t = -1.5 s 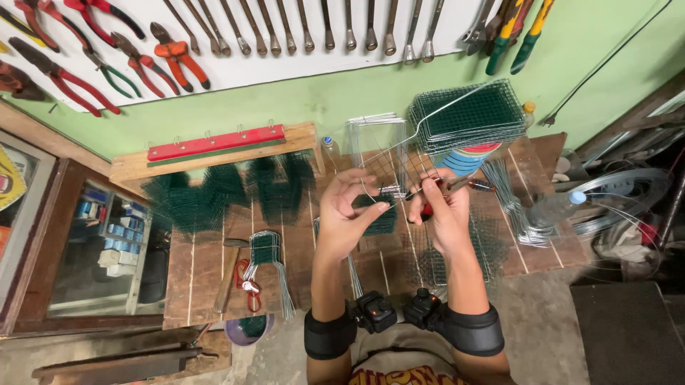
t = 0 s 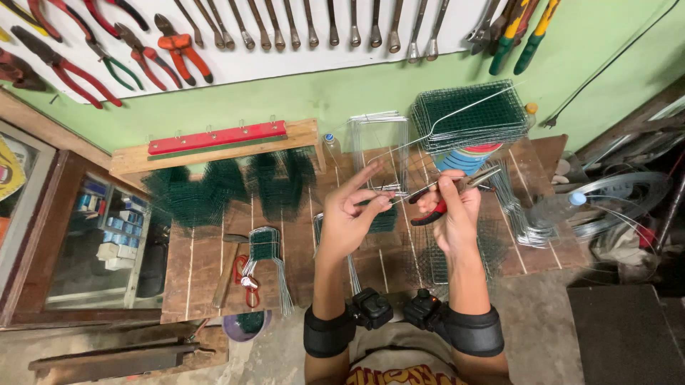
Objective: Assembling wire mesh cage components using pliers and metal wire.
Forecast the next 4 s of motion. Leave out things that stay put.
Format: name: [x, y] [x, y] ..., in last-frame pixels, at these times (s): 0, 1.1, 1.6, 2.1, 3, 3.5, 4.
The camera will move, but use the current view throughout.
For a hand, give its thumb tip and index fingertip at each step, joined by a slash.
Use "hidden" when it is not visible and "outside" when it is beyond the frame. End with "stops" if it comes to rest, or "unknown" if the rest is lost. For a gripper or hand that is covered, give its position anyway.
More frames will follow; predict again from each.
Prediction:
red and black handled pliers: [447, 195] [444, 192] [442, 193] [443, 196] [437, 195] [432, 195] [430, 195]
bent wire frame with small mesh panel: [407, 167] [401, 165] [400, 166] [401, 169] [396, 172] [389, 168] [389, 169]
left hand: [384, 198]/[377, 163] [382, 195]/[361, 167] [388, 197]/[378, 166] [390, 202]/[379, 168] [390, 202]/[377, 157] [386, 199]/[374, 157] [384, 197]/[371, 158]
right hand: [446, 178]/[443, 177] [431, 179]/[431, 177] [434, 180]/[435, 175] [436, 180]/[437, 175] [425, 183]/[427, 178] [419, 183]/[420, 180] [418, 184]/[421, 181]

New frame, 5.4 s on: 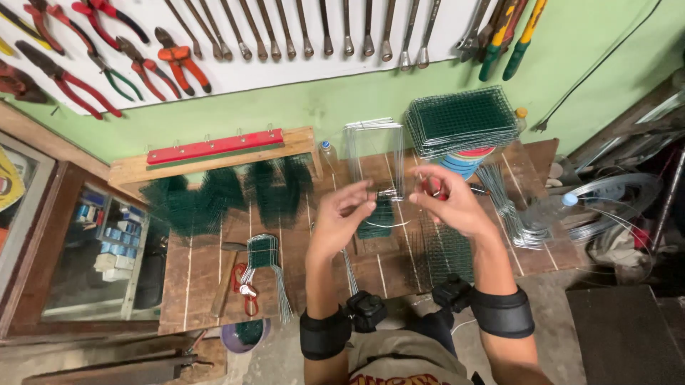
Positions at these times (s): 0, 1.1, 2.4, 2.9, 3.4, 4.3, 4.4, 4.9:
red and black handled pliers: [437, 190] [459, 186] [490, 184] [494, 188] [492, 193] [483, 197] stops
bent wire frame with small mesh panel: [392, 201] [407, 163] [429, 160] [434, 158] [432, 157] [430, 161] stops
left hand: [371, 204]/[369, 180] [410, 187]/[392, 176] [435, 184]/[430, 183] [442, 183]/[434, 176] [439, 183]/[430, 172] stops
right hand: [410, 203]/[407, 179] [441, 181]/[436, 173] [470, 185]/[477, 155] [469, 186]/[476, 158] [473, 191]/[466, 179] [463, 190]/[466, 180] [463, 188]/[465, 179] [460, 191]/[459, 192]

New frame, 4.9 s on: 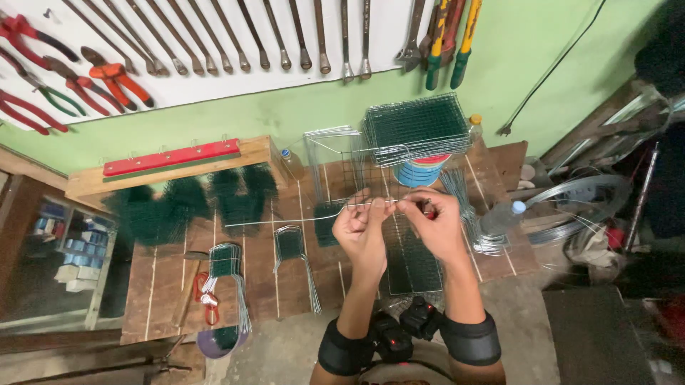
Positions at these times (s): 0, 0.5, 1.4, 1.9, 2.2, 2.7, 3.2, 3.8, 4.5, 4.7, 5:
red and black handled pliers: [429, 210] [429, 199] [428, 205] [431, 200] [449, 195] [449, 197] [429, 209] [426, 214] stops
bent wire frame with small mesh panel: [368, 176] [372, 176] [376, 176] [380, 175] [385, 177] [387, 178] [378, 177] [375, 178] [369, 178] stops
left hand: [380, 202]/[371, 191] [382, 200]/[376, 195] [382, 200]/[379, 202] [382, 199]/[376, 188] [384, 201]/[376, 185] [388, 201]/[377, 179] [387, 204]/[378, 174] [388, 207]/[383, 186] [387, 205]/[385, 190] [388, 205]/[386, 193] [387, 205]/[387, 196]
right hand: [403, 206]/[403, 206] [404, 201]/[407, 203] [402, 204]/[406, 205] [405, 205]/[405, 191] [432, 190]/[423, 180] [434, 187]/[431, 181] [420, 209]/[410, 194] [423, 213]/[407, 198] [397, 207]/[402, 195] stops

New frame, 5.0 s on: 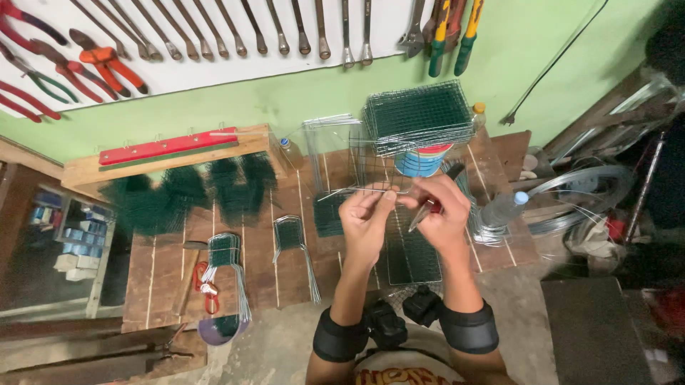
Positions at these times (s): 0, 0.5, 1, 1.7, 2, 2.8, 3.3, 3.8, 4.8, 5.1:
red and black handled pliers: [430, 204] [432, 199] [425, 195] [361, 199] [348, 205] [348, 211] [362, 201] [369, 203] [365, 208] [366, 208]
bent wire frame with small mesh panel: [372, 166] [378, 169] [373, 169] [317, 157] [310, 162] [315, 179] [322, 169] [327, 177] [323, 180] [322, 180]
left hand: [391, 195]/[391, 185] [394, 197]/[394, 189] [393, 195]/[391, 183] [337, 179]/[327, 177] [326, 181]/[316, 180] [331, 189]/[323, 189] [332, 199]/[331, 194] [339, 205]/[332, 197] stops
right hand: [399, 199]/[410, 185] [406, 197]/[411, 199] [405, 190]/[408, 194] [354, 194]/[346, 198] [345, 192]/[349, 199] [350, 196]/[349, 221] [344, 201]/[348, 190] [347, 210]/[361, 193] [349, 204]/[360, 204] [350, 203]/[363, 200]

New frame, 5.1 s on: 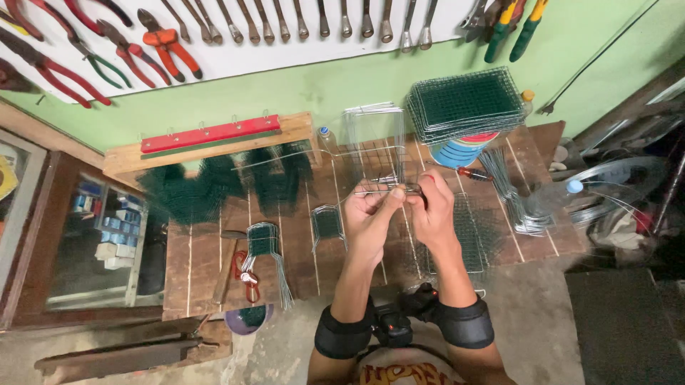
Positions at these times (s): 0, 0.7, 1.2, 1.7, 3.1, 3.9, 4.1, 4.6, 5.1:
red and black handled pliers: [421, 196] [418, 199] [415, 199] [409, 202] [457, 191] [435, 201] [423, 226] [414, 230] [414, 229]
bent wire frame with small mesh panel: [375, 168] [373, 171] [374, 181] [372, 185] [407, 198] [392, 172] [388, 172] [396, 185] [395, 184]
left hand: [396, 194]/[386, 187] [394, 192]/[381, 189] [395, 191]/[394, 184] [388, 191]/[380, 186] [395, 208]/[391, 199] [372, 197]/[371, 174] [375, 204]/[365, 170] [389, 218]/[378, 172] [384, 216]/[375, 175]
right hand: [405, 192]/[417, 188] [403, 190]/[420, 197] [400, 193]/[412, 198] [398, 192]/[412, 204] [451, 172]/[441, 163] [439, 183]/[422, 177] [423, 212]/[405, 211] [403, 221]/[399, 215] [402, 221]/[401, 218]

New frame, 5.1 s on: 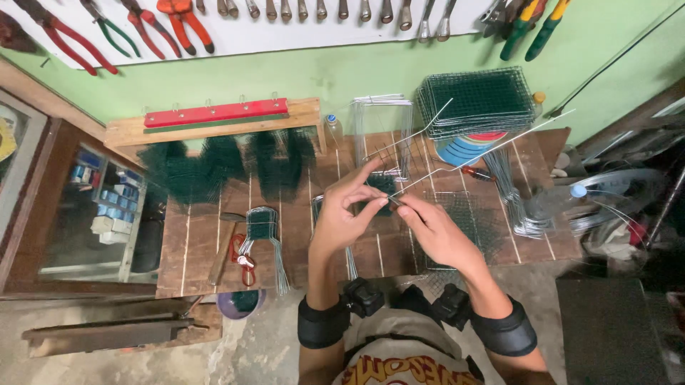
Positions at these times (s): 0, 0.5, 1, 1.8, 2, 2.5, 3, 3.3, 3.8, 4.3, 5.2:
red and black handled pliers: [412, 217] [412, 213] [421, 198] [416, 205] [414, 205] [419, 217] [417, 217] [413, 215] [449, 181] [466, 172] [410, 192]
bent wire frame with small mesh panel: [397, 170] [404, 173] [412, 171] [426, 201] [426, 201] [424, 191] [424, 183] [419, 179] [391, 160] [388, 157] [393, 167]
left hand: [384, 201]/[377, 160] [387, 196]/[390, 163] [386, 201]/[385, 165] [388, 227]/[401, 188] [390, 225]/[401, 189] [390, 215]/[400, 179] [395, 207]/[397, 174] [391, 203]/[393, 170] [382, 195]/[368, 157] [373, 188]/[357, 145] [376, 198]/[363, 152]
right hand: [401, 208]/[400, 206] [401, 204]/[408, 212] [407, 206]/[406, 194] [409, 225]/[399, 204] [408, 224]/[403, 207] [404, 219]/[406, 218] [408, 214]/[409, 212] [405, 212]/[408, 214] [433, 180]/[431, 172] [458, 154]/[455, 163] [394, 207]/[394, 193]

